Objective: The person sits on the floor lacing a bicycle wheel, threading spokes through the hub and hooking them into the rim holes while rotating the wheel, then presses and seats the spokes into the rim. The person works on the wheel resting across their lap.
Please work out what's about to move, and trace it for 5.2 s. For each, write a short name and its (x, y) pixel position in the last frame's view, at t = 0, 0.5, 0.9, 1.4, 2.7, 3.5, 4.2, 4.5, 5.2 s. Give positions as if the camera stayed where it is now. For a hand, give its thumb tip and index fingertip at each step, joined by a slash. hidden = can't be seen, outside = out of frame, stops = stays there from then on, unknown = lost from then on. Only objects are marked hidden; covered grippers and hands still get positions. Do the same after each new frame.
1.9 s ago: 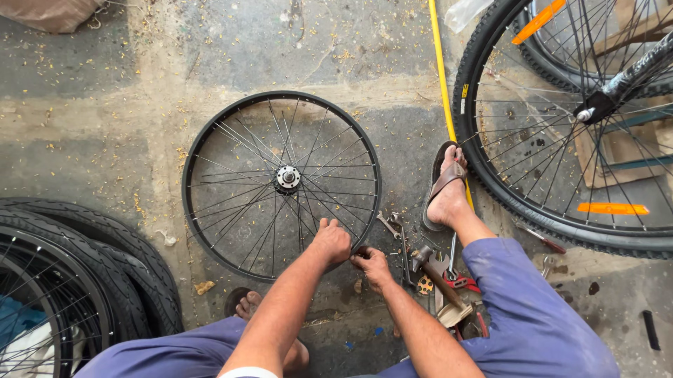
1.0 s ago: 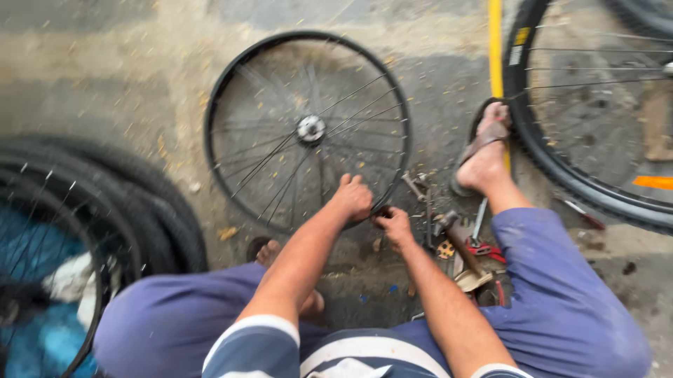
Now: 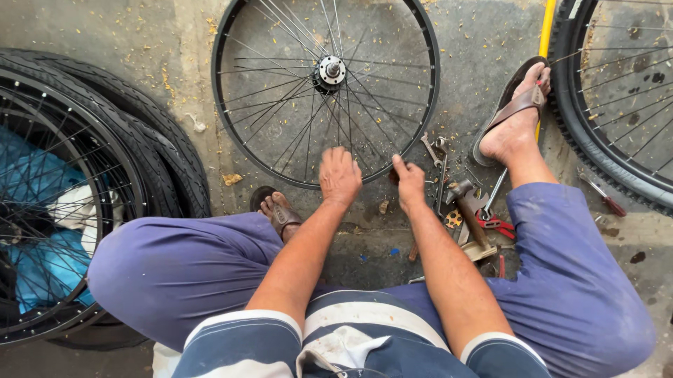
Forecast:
black spoked bicycle wheel without tire: (329, 76) (305, 53) (283, 61) (294, 62) (312, 53) stops
left hand: (359, 160)/(352, 154) (368, 120)/(361, 117) (344, 129)/(335, 121) (353, 128)/(346, 121) (381, 131)/(369, 118) (380, 127)/(378, 123) (379, 136)/(378, 134) stops
right hand: (393, 145)/(390, 161) (375, 136)/(378, 127) (336, 139)/(338, 135) (344, 133)/(345, 131) (376, 133)/(376, 126) (396, 123)/(385, 127) (388, 120)/(383, 135) stops

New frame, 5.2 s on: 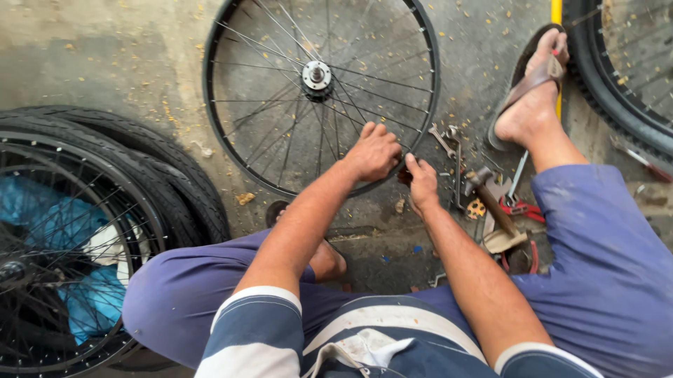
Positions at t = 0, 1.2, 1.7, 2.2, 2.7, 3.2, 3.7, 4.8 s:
black spoked bicycle wheel without tire: (318, 81) (320, 80) (319, 97) (302, 92) (292, 89) (306, 116) (307, 110) (337, 265)
left hand: (398, 160)/(395, 158) (401, 153)/(397, 153) (362, 147)/(345, 133) (276, 114)/(288, 114) (288, 133)/(265, 117) (348, 159)/(353, 159) (377, 175)/(368, 172) (414, 303)/(409, 286)
right hand: (407, 144)/(402, 157) (410, 137)/(403, 149) (368, 157)/(375, 149) (338, 151)/(351, 141) (335, 144)/(341, 147) (340, 210)/(344, 206) (389, 253)/(377, 254) outside/(439, 377)

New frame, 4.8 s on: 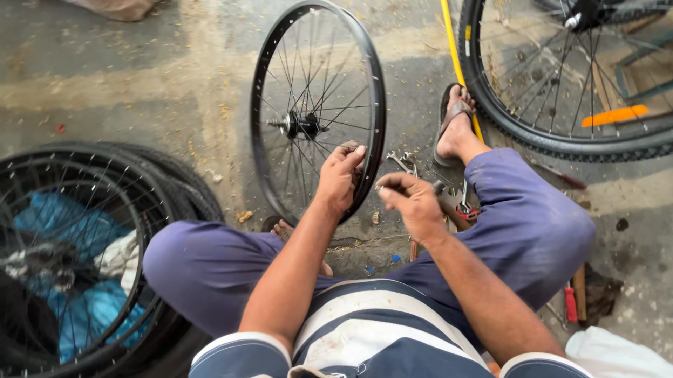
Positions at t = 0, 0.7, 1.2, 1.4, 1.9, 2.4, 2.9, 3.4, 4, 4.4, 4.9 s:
black spoked bicycle wheel without tire: (309, 123) (271, 169) (255, 180) (252, 183) (264, 165) (298, 153) (294, 160) (285, 170) (283, 167) (284, 166) (289, 151)
left hand: (359, 148)/(356, 146) (318, 185)/(314, 178) (306, 187)/(304, 181) (299, 194)/(297, 188) (305, 177)/(303, 170) (337, 169)/(334, 151) (327, 168)/(337, 156) (328, 181)/(337, 166) (329, 176)/(338, 167) (322, 174)/(333, 168) (323, 161)/(319, 158)
right hand: (383, 192)/(378, 185) (336, 204)/(332, 195) (314, 205)/(313, 200) (309, 205)/(315, 185) (317, 182)/(313, 161) (336, 160)/(329, 144) (336, 178)/(328, 147) (345, 204)/(328, 159) (355, 202)/(343, 165) (353, 200)/(351, 185) (344, 164)/(343, 148)

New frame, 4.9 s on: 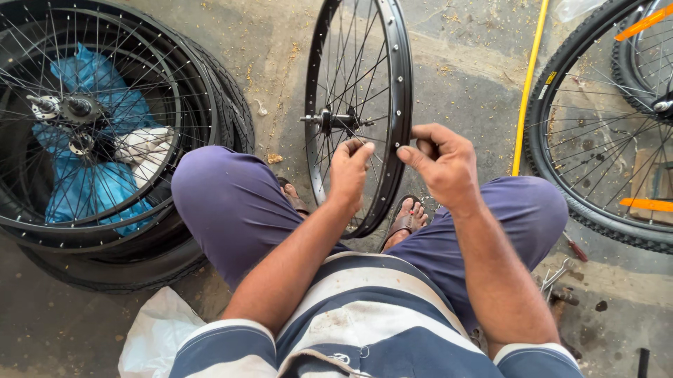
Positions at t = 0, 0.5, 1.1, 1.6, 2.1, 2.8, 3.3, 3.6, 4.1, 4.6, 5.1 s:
black spoked bicycle wheel without tire: (345, 119) (347, 117) (346, 115) (346, 110) (345, 109) (343, 97) stops
left hand: (369, 144)/(363, 139) (385, 151)/(384, 146) (385, 151)/(384, 142) (388, 150)/(388, 142) (382, 149)/(382, 138) (392, 133)/(390, 117) (392, 137)/(391, 137) (399, 136)/(397, 137) (400, 134)/(401, 136) (341, 126)/(323, 122) (329, 138)/(325, 134)
right hand: (400, 152)/(405, 137) (427, 154)/(423, 141) (411, 182)/(408, 174) (400, 163)/(404, 155) (410, 138)/(422, 127) (389, 63)/(427, 15) (381, 69)/(419, 17) (386, 71)/(421, 20) (389, 70)/(423, 19) (381, 48)/outside (378, 53)/outside

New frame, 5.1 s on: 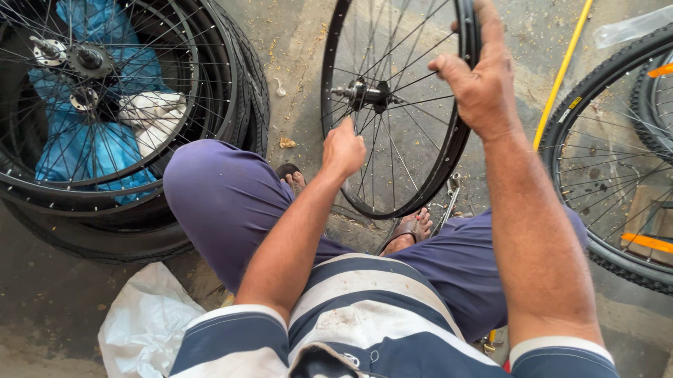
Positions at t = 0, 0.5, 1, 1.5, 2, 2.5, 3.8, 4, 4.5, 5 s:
black spoked bicycle wheel without tire: (381, 94) (375, 94) (373, 77) (370, 41) (385, 49) (389, 50) (398, 45) (403, 44) (389, 61) (377, 60)
left hand: (356, 135)/(351, 130) (385, 145)/(382, 143) (364, 142)/(370, 135) (336, 112)/(346, 106) (354, 114)/(362, 108) (355, 117)/(364, 109) (370, 108)/(374, 106) (376, 104)/(381, 98) (416, 108)/(409, 105) (415, 108)/(407, 104)
right hand: (440, 61)/(471, 4) (420, 55)/(452, 14) (382, 22)/(402, 28) (462, 176)/(466, 170) (429, 193)/(428, 193) (443, 183)/(440, 182) (458, 163)/(457, 165) (474, 154)/(475, 155) (559, 167)/(564, 159) (436, 124)/(440, 115)

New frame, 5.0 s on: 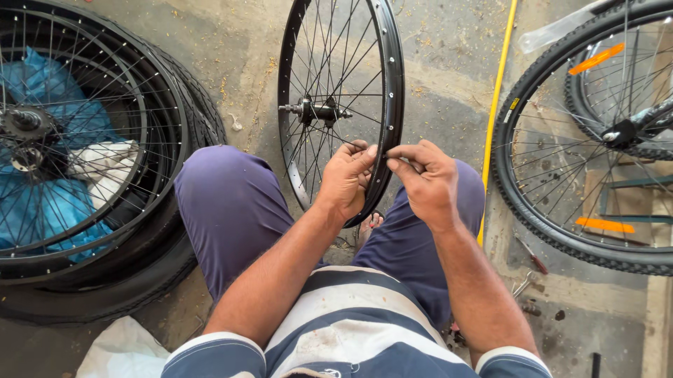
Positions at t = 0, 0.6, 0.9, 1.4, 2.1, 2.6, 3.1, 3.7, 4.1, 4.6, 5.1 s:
black spoked bicycle wheel without tire: (328, 109) (325, 106) (322, 119) (319, 123) (321, 133) (319, 133) (317, 134) (319, 128) (317, 123) (322, 120) (331, 119)
left hand: (371, 147)/(364, 142) (368, 144)/(363, 141) (368, 149)/(361, 152) (368, 166)/(374, 151) (392, 165)/(403, 159) (386, 166)/(398, 154) (381, 164)/(387, 158) (402, 170)/(406, 173) (403, 168)/(408, 165) (410, 162)/(407, 163) (257, 53)/(249, 31)
right hand: (391, 163)/(392, 155) (382, 155)/(396, 138) (379, 156)/(381, 135) (378, 167)/(378, 138) (402, 176)/(399, 138) (399, 175)/(396, 137) (392, 173)/(391, 139) (379, 113)/(390, 102) (380, 114)/(388, 97) (382, 115)/(390, 97) (385, 130)/(393, 104)

